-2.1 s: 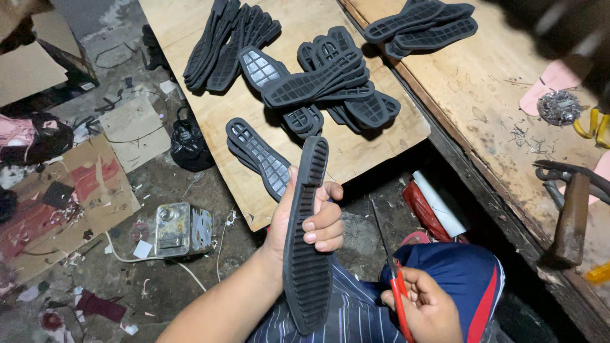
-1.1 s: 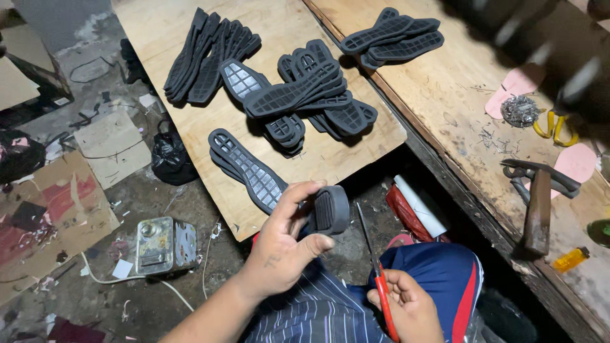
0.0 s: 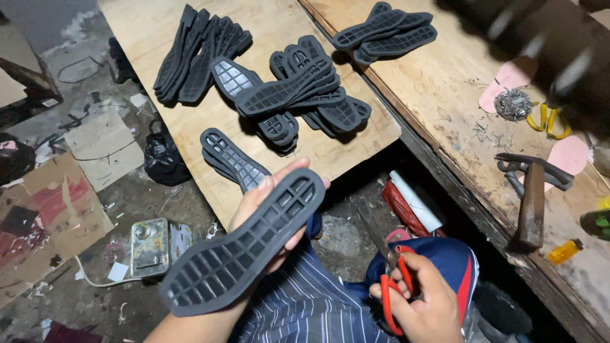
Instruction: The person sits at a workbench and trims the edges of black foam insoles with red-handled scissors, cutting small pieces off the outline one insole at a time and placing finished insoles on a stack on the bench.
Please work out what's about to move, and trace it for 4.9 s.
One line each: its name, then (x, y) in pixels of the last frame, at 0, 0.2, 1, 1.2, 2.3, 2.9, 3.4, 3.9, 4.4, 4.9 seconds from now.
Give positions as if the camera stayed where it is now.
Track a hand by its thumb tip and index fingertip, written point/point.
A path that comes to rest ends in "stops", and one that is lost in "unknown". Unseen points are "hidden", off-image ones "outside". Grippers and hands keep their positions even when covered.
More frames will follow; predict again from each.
red-handled scissors: (391, 259) (386, 256) (386, 255) (385, 255) (397, 253) (370, 264) (371, 262) (366, 260) (370, 254) (418, 204)
black grid-patterned insole: (248, 246) (257, 255) (266, 251) (265, 252) (274, 257) (267, 178) (247, 160) (265, 150) stops
black grid-patterned insole: (287, 91) (287, 91) (287, 91) (287, 91) (287, 91) (287, 91) (287, 91) (287, 91) (278, 81) (388, 204)
left hand: (267, 172)/(305, 160) (282, 191)/(317, 180) (293, 201)/(330, 199) (299, 202)/(336, 206) (298, 190)/(306, 170) (254, 160)/(223, 118) (212, 144)/(213, 124) (261, 121)/(240, 87) (260, 91)/(259, 80) (369, 277)/(382, 255)
right hand: (375, 290)/(396, 258) (376, 288)/(401, 256) (381, 284)/(405, 255) (385, 285)/(408, 253) (397, 279)/(403, 256) (366, 287)/(367, 269) (365, 282)/(367, 268) (359, 278)/(362, 263) (367, 270)/(367, 262) (383, 233)/(393, 207)

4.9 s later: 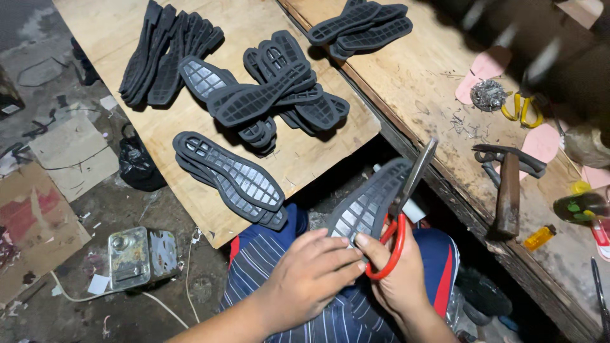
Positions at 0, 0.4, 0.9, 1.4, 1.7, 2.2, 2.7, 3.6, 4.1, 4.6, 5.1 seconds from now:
red-handled scissors: (396, 208) (360, 242) (381, 231) (346, 263) (360, 260) (367, 264) (366, 262) stops
black grid-patterned insole: (367, 210) (327, 244) (305, 238) (310, 237) (302, 229) (288, 219) (286, 219) (290, 229) (296, 229) (299, 230) (304, 220)
left hand: (349, 289)/(361, 266) (319, 230)/(332, 219) (318, 239)/(327, 222) (323, 243)/(332, 234) (314, 230)/(319, 217) (296, 219)/(299, 204) (295, 219)/(298, 202) (294, 221)/(297, 203) (303, 223)/(292, 204) (306, 222)/(295, 205) (266, 201)/(298, 190)
right hand: (363, 240)/(372, 212) (345, 285)/(349, 246) (355, 271)/(368, 234) (346, 261)/(360, 243) (357, 274)/(366, 241) (362, 295)/(379, 262) (369, 289)/(381, 257) (357, 291)/(375, 256) (355, 286)/(373, 256) (359, 287)/(380, 257) (353, 290)/(370, 254)

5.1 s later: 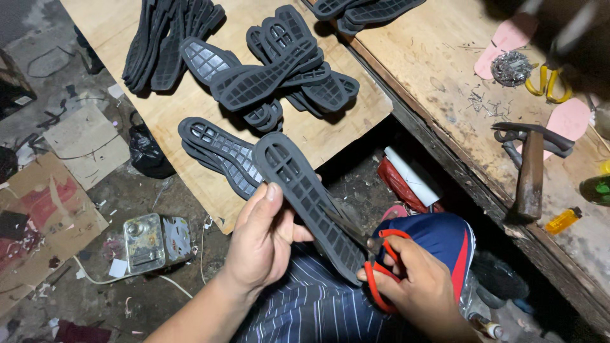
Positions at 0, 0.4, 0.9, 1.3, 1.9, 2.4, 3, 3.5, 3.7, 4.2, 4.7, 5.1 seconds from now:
red-handled scissors: (373, 247) (372, 252) (371, 247) (372, 247) (373, 247) (376, 241) (384, 236) (405, 224) (417, 223) (423, 228) (420, 232) (424, 211)
black grid-patterned insole: (310, 206) (304, 212) (311, 222) (312, 223) (314, 224) (321, 226) (334, 242) (340, 245) (343, 251) (328, 262) (299, 271) (328, 293)
left hand: (269, 187)/(303, 175) (254, 191)/(292, 167) (267, 204)/(304, 194) (268, 206)/(305, 191) (274, 209)/(302, 178) (289, 221)/(315, 185) (303, 236)/(333, 208) (299, 220)/(336, 158) (303, 221)/(346, 155) (310, 214)/(361, 175) (305, 210)/(351, 219) (368, 244)/(370, 247)
right hand: (362, 276)/(381, 240) (368, 286)/(379, 247) (360, 281)/(377, 243) (361, 281)/(380, 242) (362, 281)/(378, 242) (366, 275)/(388, 239) (373, 273)/(402, 231) (395, 260)/(429, 223) (404, 259)/(443, 222) (405, 261)/(450, 226) (412, 270)/(446, 231) (404, 260)/(405, 225)

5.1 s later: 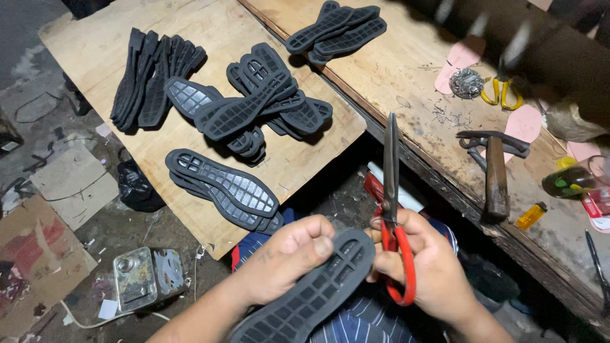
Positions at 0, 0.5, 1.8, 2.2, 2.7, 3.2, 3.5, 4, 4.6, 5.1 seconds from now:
red-handled scissors: (391, 212) (402, 205) (366, 242) (370, 245) (372, 250) (372, 249) (370, 249) (369, 251) (371, 241) (358, 245)
black grid-patterned insole: (310, 293) (323, 236) (222, 212) (236, 206) (240, 199) (252, 203) (260, 206) (261, 207) (279, 216) (262, 203)
left hand: (338, 241)/(343, 247) (339, 278)/(340, 215) (278, 241)/(260, 187) (279, 239)/(273, 190) (279, 238)/(252, 165) (287, 243)/(270, 170) (291, 251)/(276, 176) (294, 252)/(281, 179) (322, 280)/(320, 204) (269, 211)/(283, 192)
right hand: (377, 257)/(377, 226) (376, 245)/(374, 215) (360, 274)/(381, 236) (365, 278)/(385, 239) (369, 283)/(384, 243) (370, 283)/(384, 241) (366, 282)/(382, 245) (363, 284)/(380, 243) (360, 288)/(362, 245) (354, 281)/(372, 239)

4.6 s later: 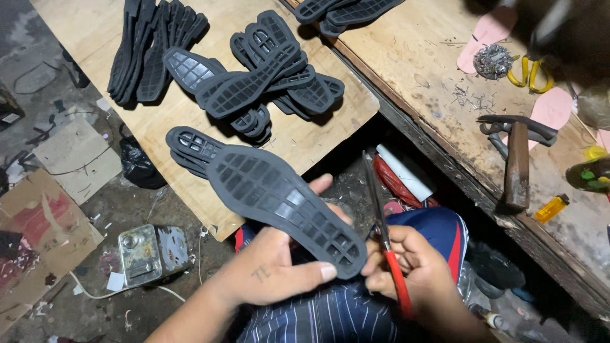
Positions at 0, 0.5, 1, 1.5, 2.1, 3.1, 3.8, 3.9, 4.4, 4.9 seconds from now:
red-handled scissors: (383, 233) (368, 237) (370, 239) (368, 240) (369, 236) (365, 235) (364, 231) (365, 231) (366, 231) (371, 226)
black grid-patterned insole: (284, 205) (266, 190) (265, 190) (265, 190) (269, 192) (280, 202) (295, 213) (295, 213) (301, 217) (306, 215)
left hand: (330, 276)/(331, 194) (273, 199)/(289, 178) (269, 197)/(281, 174) (270, 197)/(283, 177) (278, 201)/(292, 181) (291, 213)/(303, 199) (309, 232)/(322, 222) (311, 232)/(324, 223) (280, 205)/(306, 209) (290, 203)/(314, 205)
right hand: (369, 283)/(373, 236) (363, 275)/(384, 231) (361, 275)/(381, 235) (362, 273)/(380, 237) (365, 266)/(383, 234) (357, 267)/(377, 229) (355, 262)/(378, 226) (358, 263)/(379, 226) (360, 260)/(381, 227) (363, 256)/(389, 222)

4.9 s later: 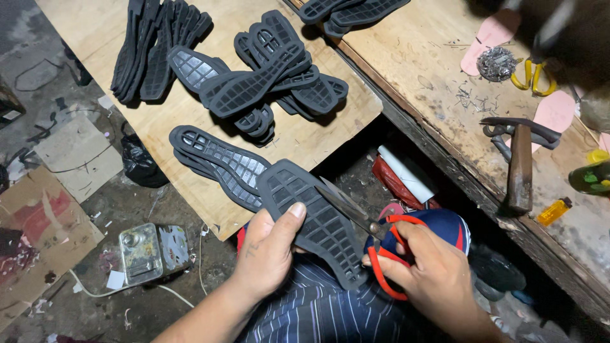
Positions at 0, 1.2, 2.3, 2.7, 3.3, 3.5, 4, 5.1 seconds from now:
red-handled scissors: (377, 231) (385, 229) (385, 222) (388, 223) (405, 221) (402, 218) (398, 225) (398, 231)
black grid-patterned insole: (313, 219) (324, 226) (327, 225) (329, 224) (318, 213) (313, 224) (310, 235) (308, 241)
left hand: (297, 206)/(321, 209) (319, 223)/(341, 223) (321, 226)/(340, 218) (324, 224)/(344, 219) (317, 211)/(311, 173) (315, 214)/(307, 170) (313, 229)/(315, 186) (311, 235)/(322, 193)
right hand: (369, 260)/(395, 226) (379, 258)/(400, 225) (381, 251)/(406, 220) (381, 249)/(407, 220) (391, 247)/(424, 221) (389, 249)/(423, 214) (391, 255)/(416, 222) (393, 260)/(416, 228)

